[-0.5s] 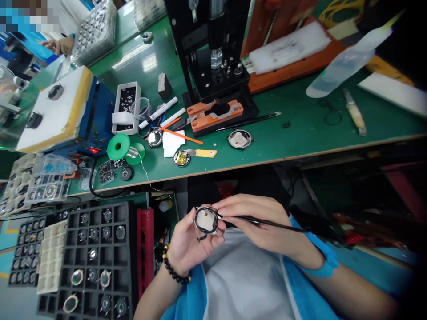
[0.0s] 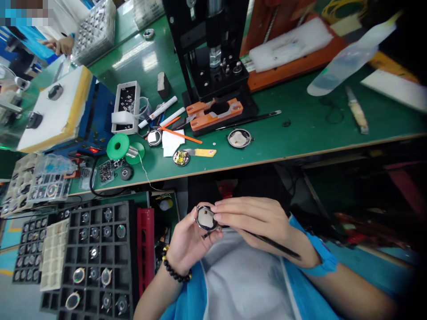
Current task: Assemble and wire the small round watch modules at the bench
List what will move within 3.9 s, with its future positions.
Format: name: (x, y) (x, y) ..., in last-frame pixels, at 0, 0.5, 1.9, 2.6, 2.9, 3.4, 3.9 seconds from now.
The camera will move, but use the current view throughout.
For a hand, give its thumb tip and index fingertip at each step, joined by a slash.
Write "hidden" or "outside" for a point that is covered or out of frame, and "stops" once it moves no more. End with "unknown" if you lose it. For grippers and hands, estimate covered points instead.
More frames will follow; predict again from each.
open round watch case with pale insert: (206, 218) (216, 220) (209, 215) (211, 214) (210, 211) (213, 209) (214, 210)
black tweezers: (262, 238) (262, 245) (266, 244) (265, 233) (261, 254) (261, 256) (266, 242)
left hand: (199, 208)/(209, 207) (208, 210)/(216, 209) (205, 216)/(206, 203) (203, 214)/(206, 201) (206, 215)/(207, 202) (207, 212)/(209, 200) (207, 210)/(209, 199)
right hand: (229, 221)/(215, 220) (240, 228)/(220, 218) (224, 224)/(217, 222) (225, 220)/(220, 217) (226, 227)/(216, 223) (229, 229)/(218, 222) (236, 217)/(227, 211)

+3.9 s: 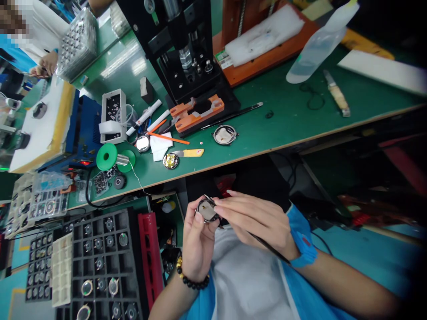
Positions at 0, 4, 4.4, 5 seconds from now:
open round watch case with pale insert: (207, 210) (182, 226) (180, 226) (178, 221)
left hand: (199, 211)/(202, 199) (177, 229)/(184, 221) (175, 228)/(182, 221) (174, 222)/(179, 216)

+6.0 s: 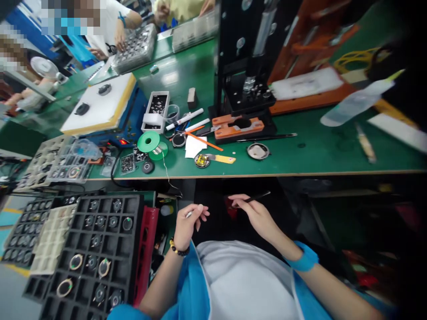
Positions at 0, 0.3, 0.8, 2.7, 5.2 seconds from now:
open round watch case with pale insert: (190, 214) (161, 216) (116, 192) hidden hidden
black tweezers: (254, 198) (200, 211) (201, 208) hidden hidden
left hand: (204, 206)/(209, 210) (175, 206)/(177, 203) (126, 181)/(127, 177) (212, 153)/(212, 151) unknown
right hand: (231, 201)/(225, 201) (192, 219)/(191, 225) (195, 210)/(198, 218) unknown

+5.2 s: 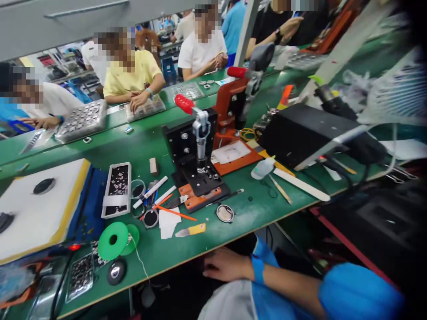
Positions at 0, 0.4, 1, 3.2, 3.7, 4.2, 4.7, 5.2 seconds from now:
black tweezers: hidden hidden (297, 201) hidden hidden (212, 213) stops
round watch cover with pale inside and black outside: (225, 213) (225, 213) (215, 216) (167, 307) outside outside (117, 315) outside
black round watch back with sensor ring: (116, 271) (116, 271) (116, 271) (116, 271) (114, 272) (111, 273) (112, 308) (123, 315)

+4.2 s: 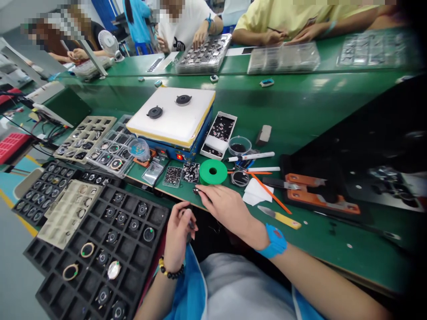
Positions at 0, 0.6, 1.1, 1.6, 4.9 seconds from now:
round watch cover with pale inside and black outside: (189, 226) (196, 216) (208, 227) (207, 234) hidden
black round watch back with sensor ring: (197, 190) (199, 211) (209, 222) (208, 224) hidden
left hand: (189, 208)/(189, 204) (197, 212)/(200, 216) (209, 218)/(212, 226) (207, 218)/(216, 230) (181, 101)/(182, 94)
right hand: (200, 195)/(195, 190) (208, 211)/(197, 199) (212, 213)/(205, 211) (211, 212)/(207, 214) (248, 218)/(237, 219)

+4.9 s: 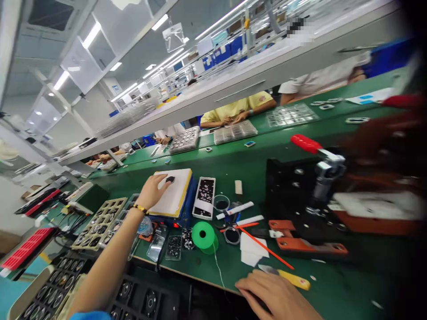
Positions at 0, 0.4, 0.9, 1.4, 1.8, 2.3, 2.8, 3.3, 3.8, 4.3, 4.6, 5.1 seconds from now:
black round watch body: (170, 180) (167, 178) (165, 176) (157, 185) (252, 278) (343, 309) (339, 303) (327, 291) (328, 289) (336, 292) (335, 292) (330, 291)
left hand: (167, 183)/(167, 178) (172, 180)/(169, 179) (171, 178)/(166, 178) (166, 186)/(158, 183) (258, 278)/(245, 275) (344, 305)/(345, 306) (344, 306)/(346, 304) (333, 294)/(333, 289) (332, 291)/(334, 286) (333, 291)/(342, 285) (333, 293)/(339, 283) (327, 294)/(316, 267)
right hand: (246, 285)/(238, 290) (245, 296)/(242, 299) outside outside outside outside/(360, 303) outside/(418, 300) outside outside outside/(422, 312) outside/(421, 313) outside/(419, 317)

